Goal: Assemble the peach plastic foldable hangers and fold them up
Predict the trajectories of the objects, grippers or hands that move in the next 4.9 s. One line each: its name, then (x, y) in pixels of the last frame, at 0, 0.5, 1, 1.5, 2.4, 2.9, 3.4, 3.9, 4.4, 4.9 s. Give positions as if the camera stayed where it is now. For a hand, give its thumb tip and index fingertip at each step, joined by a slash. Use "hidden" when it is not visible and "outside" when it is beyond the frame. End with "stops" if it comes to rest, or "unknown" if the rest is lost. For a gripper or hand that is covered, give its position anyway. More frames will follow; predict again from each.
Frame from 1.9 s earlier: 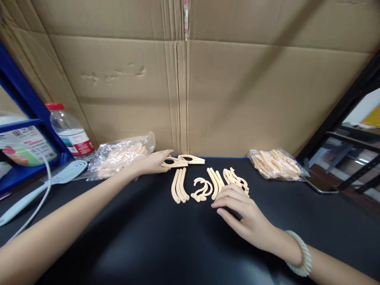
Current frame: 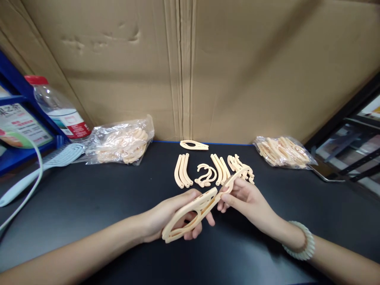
peach foldable hanger: (191, 214) (191, 234) (190, 244) (187, 240) (194, 211) (197, 210) (199, 212) (205, 210) (198, 199) (197, 198)
peach hanger end extension: (236, 177) (238, 200) (238, 206) (262, 239) (247, 166) hidden hidden hidden hidden hidden
peach curved hanger arm: hidden hidden hidden hidden hidden hidden (211, 207) (217, 207) (230, 204) (234, 196)
left hand: (203, 189)/(212, 211) (210, 211)/(206, 221) (209, 214)/(200, 235) (212, 212)/(203, 234) (200, 193)/(203, 190) (198, 182)/(206, 181) (206, 199)/(203, 182) (207, 204)/(209, 204) (199, 188)/(195, 193) (199, 192)/(199, 200)
right hand: (220, 196)/(224, 196) (217, 206)/(216, 209) (221, 207)/(215, 219) (229, 221)/(218, 228) (251, 162)/(244, 158) (211, 225)/(198, 217) (213, 230)/(202, 213) (221, 216)/(215, 217) (219, 211)/(221, 210) (217, 206)/(221, 215)

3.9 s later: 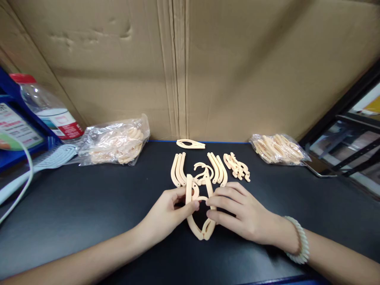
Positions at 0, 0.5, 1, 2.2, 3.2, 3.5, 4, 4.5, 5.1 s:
peach foldable hanger: (200, 208) (193, 198) (192, 197) (188, 197) (188, 193) (187, 193) (188, 199) (194, 203) (188, 201)
peach curved hanger arm: (212, 206) (226, 201) (229, 193) (235, 184) (231, 169) (228, 168) (222, 166) stops
peach hanger hook: hidden (202, 189) (204, 188) (201, 187) (200, 184) (200, 184) (204, 189) (218, 206) (208, 221)
left hand: (203, 203)/(205, 203) (194, 187)/(191, 192) (195, 191)/(195, 199) (192, 184)/(190, 192) (190, 181)/(190, 191) (190, 181)/(190, 188) (194, 183)/(193, 189) (198, 191)/(199, 186) (194, 191)/(197, 188)
right hand: (217, 214)/(211, 215) (215, 209)/(217, 208) (213, 205)/(218, 213) (222, 198)/(222, 205) (239, 174)/(223, 179) (226, 188)/(226, 186) (216, 211)/(204, 208) (214, 212)/(204, 197) (220, 191)/(212, 177)

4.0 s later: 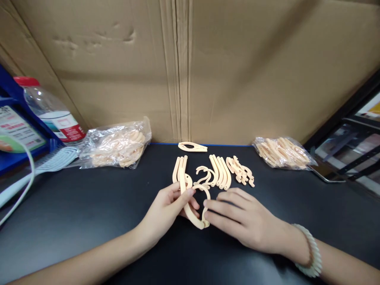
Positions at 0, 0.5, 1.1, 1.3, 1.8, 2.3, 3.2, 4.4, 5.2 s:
peach foldable hanger: (191, 206) (197, 210) (191, 208) (190, 201) (187, 216) (184, 226) (180, 229) (175, 230) (182, 200)
peach hanger end extension: hidden hidden (219, 191) (230, 200) (230, 224) (233, 230) (230, 233) (229, 230) (247, 164)
peach hanger hook: (207, 196) (222, 213) (212, 230) (202, 228) (189, 248) (180, 284) outside outside (219, 208)
left hand: (197, 188)/(196, 195) (201, 197)/(203, 192) (197, 198)/(200, 194) (194, 198)/(199, 189) (198, 204)/(202, 199) (197, 208)/(197, 213) (204, 209)/(196, 217) (198, 203)/(193, 217) (179, 168)/(177, 181)
right hand: (221, 219)/(208, 216) (219, 221)/(208, 204) (224, 198)/(216, 182) (222, 189)/(219, 186) (213, 204)/(205, 210) (209, 206)/(211, 221) (213, 212)/(233, 226) (219, 217)/(222, 231) (251, 163)/(237, 164)

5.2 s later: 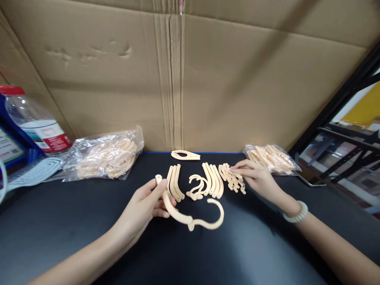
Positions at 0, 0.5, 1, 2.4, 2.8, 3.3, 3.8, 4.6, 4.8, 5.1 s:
peach foldable hanger: (175, 212) (171, 201) (185, 210) (174, 215) (161, 186) (167, 185) (167, 180) hidden hidden hidden
peach hanger hook: (213, 219) (213, 194) (223, 201) (222, 210) (222, 202) (217, 192) (199, 186) hidden hidden hidden
bunch of peach hanger arms: (175, 183) (175, 183) (175, 183) (175, 183) (175, 183) (173, 183) (173, 179) (171, 173) stops
bunch of peach hanger hooks: (197, 187) (197, 187) (197, 187) (197, 187) (197, 187) (197, 187) (194, 180) (194, 174) stops
bunch of peach hanger end extensions: (233, 179) (233, 179) (233, 179) (233, 179) (233, 179) (233, 179) (233, 179) (229, 171) (231, 164) (234, 169)
left hand: (172, 178)/(170, 192) (166, 177)/(166, 190) (172, 193)/(165, 177) (192, 228)/(192, 237) (155, 192)/(169, 196) (179, 205)/(188, 193) (176, 198)/(183, 195) (174, 195)/(181, 189) stops
right hand: (242, 171)/(229, 172) (236, 183)/(223, 176) (213, 219)/(207, 210) (207, 224)/(206, 225) (211, 217)/(207, 214) (210, 205)/(203, 199) (192, 194)/(187, 192) (229, 185)/(219, 170) (230, 174)/(222, 163) (209, 194)/(205, 167)

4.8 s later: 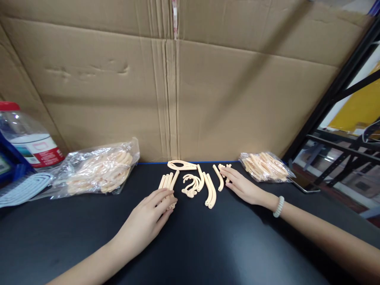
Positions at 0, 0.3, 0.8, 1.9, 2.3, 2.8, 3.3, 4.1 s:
peach foldable hanger: (182, 165) (182, 165) (182, 165) (181, 166) (189, 158) (215, 167) (214, 180) (187, 190)
bunch of peach hanger arms: (167, 186) (167, 187) (166, 187) (160, 183) (166, 174) stops
bunch of peach hanger hooks: (191, 185) (191, 185) (191, 185) (191, 185) (191, 185) (196, 182) (194, 171) (191, 170)
bunch of peach hanger arms: (210, 188) (211, 190) (210, 176) (214, 178) stops
left hand: (171, 207)/(178, 202) (172, 206)/(178, 203) (171, 205)/(178, 203) (168, 199)/(174, 196) (172, 186)/(176, 184) (198, 196)/(201, 195) (185, 172)/(191, 171) (178, 191)/(179, 192)
right hand: (227, 183)/(219, 172) (207, 206)/(202, 178) (200, 193)/(200, 180) (183, 168)/(185, 164) (192, 156)/(192, 155) (224, 170)/(222, 169) (224, 178)/(219, 174) (202, 196)/(202, 194)

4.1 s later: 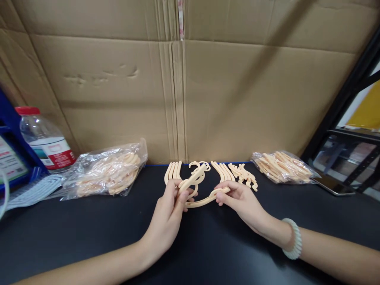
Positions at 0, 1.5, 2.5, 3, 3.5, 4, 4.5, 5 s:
peach foldable hanger: (198, 188) (188, 249) (184, 227) (189, 218) (194, 218) (204, 211) (197, 204) (198, 204)
peach hanger end extension: hidden (250, 231) (253, 168) (245, 164) hidden hidden hidden hidden
peach curved hanger arm: hidden hidden hidden hidden hidden (213, 202) (234, 211) (233, 203)
left hand: (188, 189)/(188, 191) (209, 220)/(206, 235) (208, 201)/(206, 214) (198, 191)/(202, 190) (195, 195)/(202, 186) (204, 193)/(208, 197) (198, 191)/(201, 189) (198, 192)/(203, 192)
right hand: (214, 195)/(214, 194) (225, 220)/(215, 231) (249, 167)/(240, 169) (251, 166)/(242, 163) (224, 212)/(214, 200) (207, 239)/(211, 236) (215, 219)/(218, 224) (221, 215)/(218, 228)

